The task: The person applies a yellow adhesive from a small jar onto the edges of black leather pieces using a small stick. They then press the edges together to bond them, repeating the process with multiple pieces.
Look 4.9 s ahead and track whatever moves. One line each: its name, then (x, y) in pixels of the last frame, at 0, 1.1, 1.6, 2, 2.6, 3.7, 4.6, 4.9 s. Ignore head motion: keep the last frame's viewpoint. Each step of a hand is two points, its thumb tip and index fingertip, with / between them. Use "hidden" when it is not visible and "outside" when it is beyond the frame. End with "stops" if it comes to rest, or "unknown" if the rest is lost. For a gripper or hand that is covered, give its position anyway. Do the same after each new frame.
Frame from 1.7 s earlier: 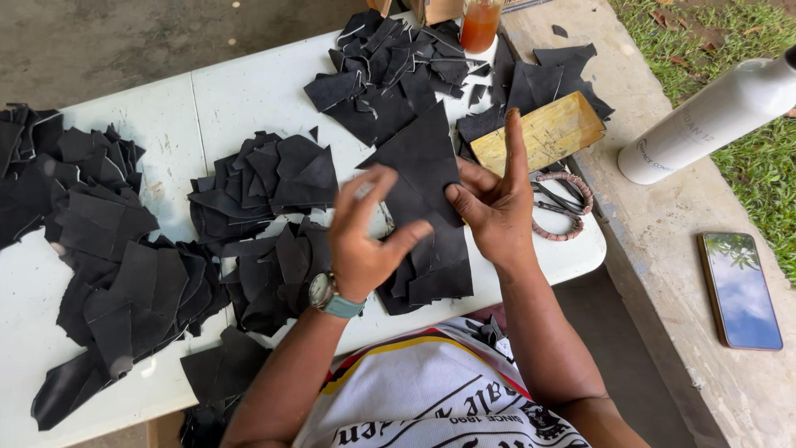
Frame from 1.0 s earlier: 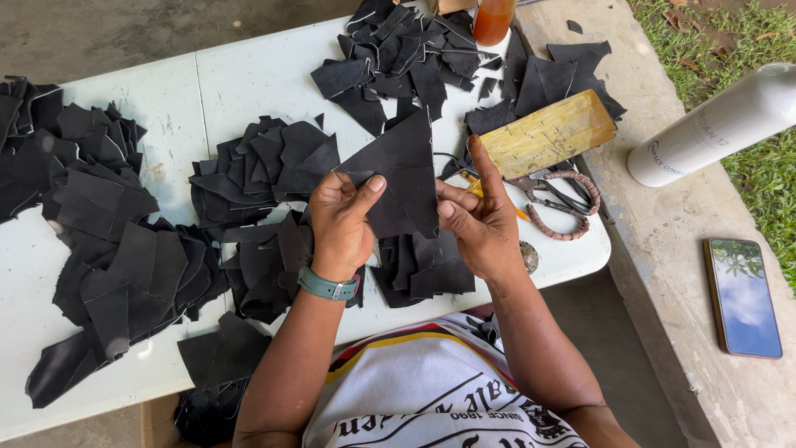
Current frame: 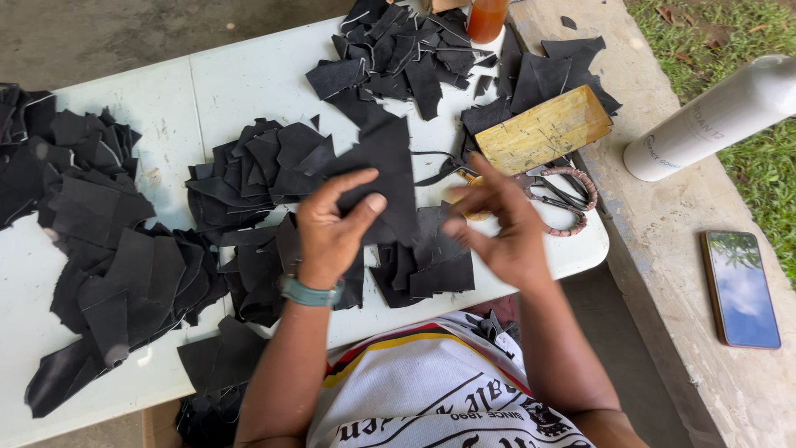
stacked black leather pieces: (382, 180) (378, 171) (394, 191) (417, 221) (415, 219) (406, 215) (405, 220) (399, 217)
left hand: (388, 192)/(376, 157) (368, 185)/(366, 153) (381, 202)/(382, 169) (403, 232)/(410, 195) (401, 229)/(408, 193) (383, 226)/(392, 196) (389, 227)/(393, 196) (390, 226)/(390, 194)
right hand: (443, 228)/(473, 155) (480, 224)/(479, 212) (507, 207)/(498, 160) (482, 229)/(462, 166) (477, 245)/(450, 194) (462, 212)/(453, 157) (459, 212)/(444, 165) (441, 256)/(437, 200)

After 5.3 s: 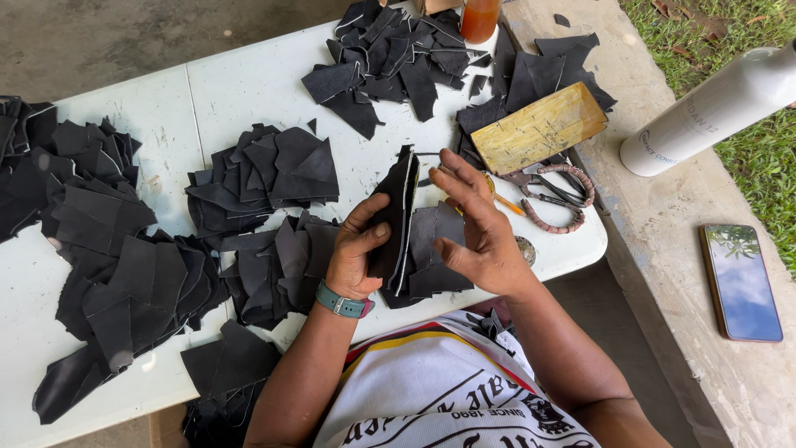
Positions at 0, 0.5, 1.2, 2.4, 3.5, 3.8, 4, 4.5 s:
stacked black leather pieces: (394, 219) (398, 215) (401, 216) (404, 214) (396, 197) (402, 212) (407, 221) (402, 206)
right hand: (436, 249)/(436, 177) (436, 239)/(423, 185) (457, 236)/(430, 195) (444, 252)/(422, 211) (436, 286)/(405, 267) (449, 234)/(417, 208) (464, 198)/(434, 164) (456, 251)/(417, 211)

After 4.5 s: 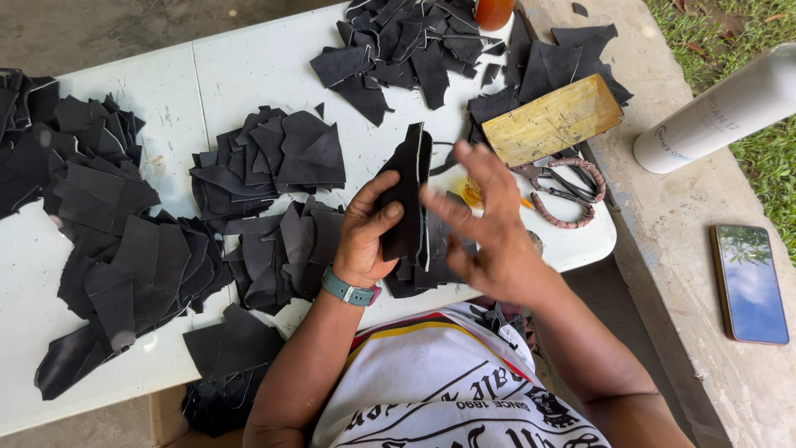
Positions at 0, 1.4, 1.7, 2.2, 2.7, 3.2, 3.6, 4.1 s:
stacked black leather pieces: (408, 194) (410, 196) (417, 209) (412, 226) (415, 225) (418, 227) (412, 227) (406, 224)
left hand: (397, 209)/(395, 177) (399, 203)/(398, 174) (401, 212)/(406, 185) (399, 230)/(411, 201) (398, 231)/(408, 203) (405, 235)/(411, 205) (395, 236)/(401, 207) (391, 231)/(397, 203)
right hand: (462, 242)/(425, 200) (429, 294)/(417, 226) (436, 263)/(427, 203) (461, 244)/(443, 183) (460, 283)/(441, 226) (460, 274)/(439, 221) (485, 243)/(473, 181) (432, 288)/(422, 235)

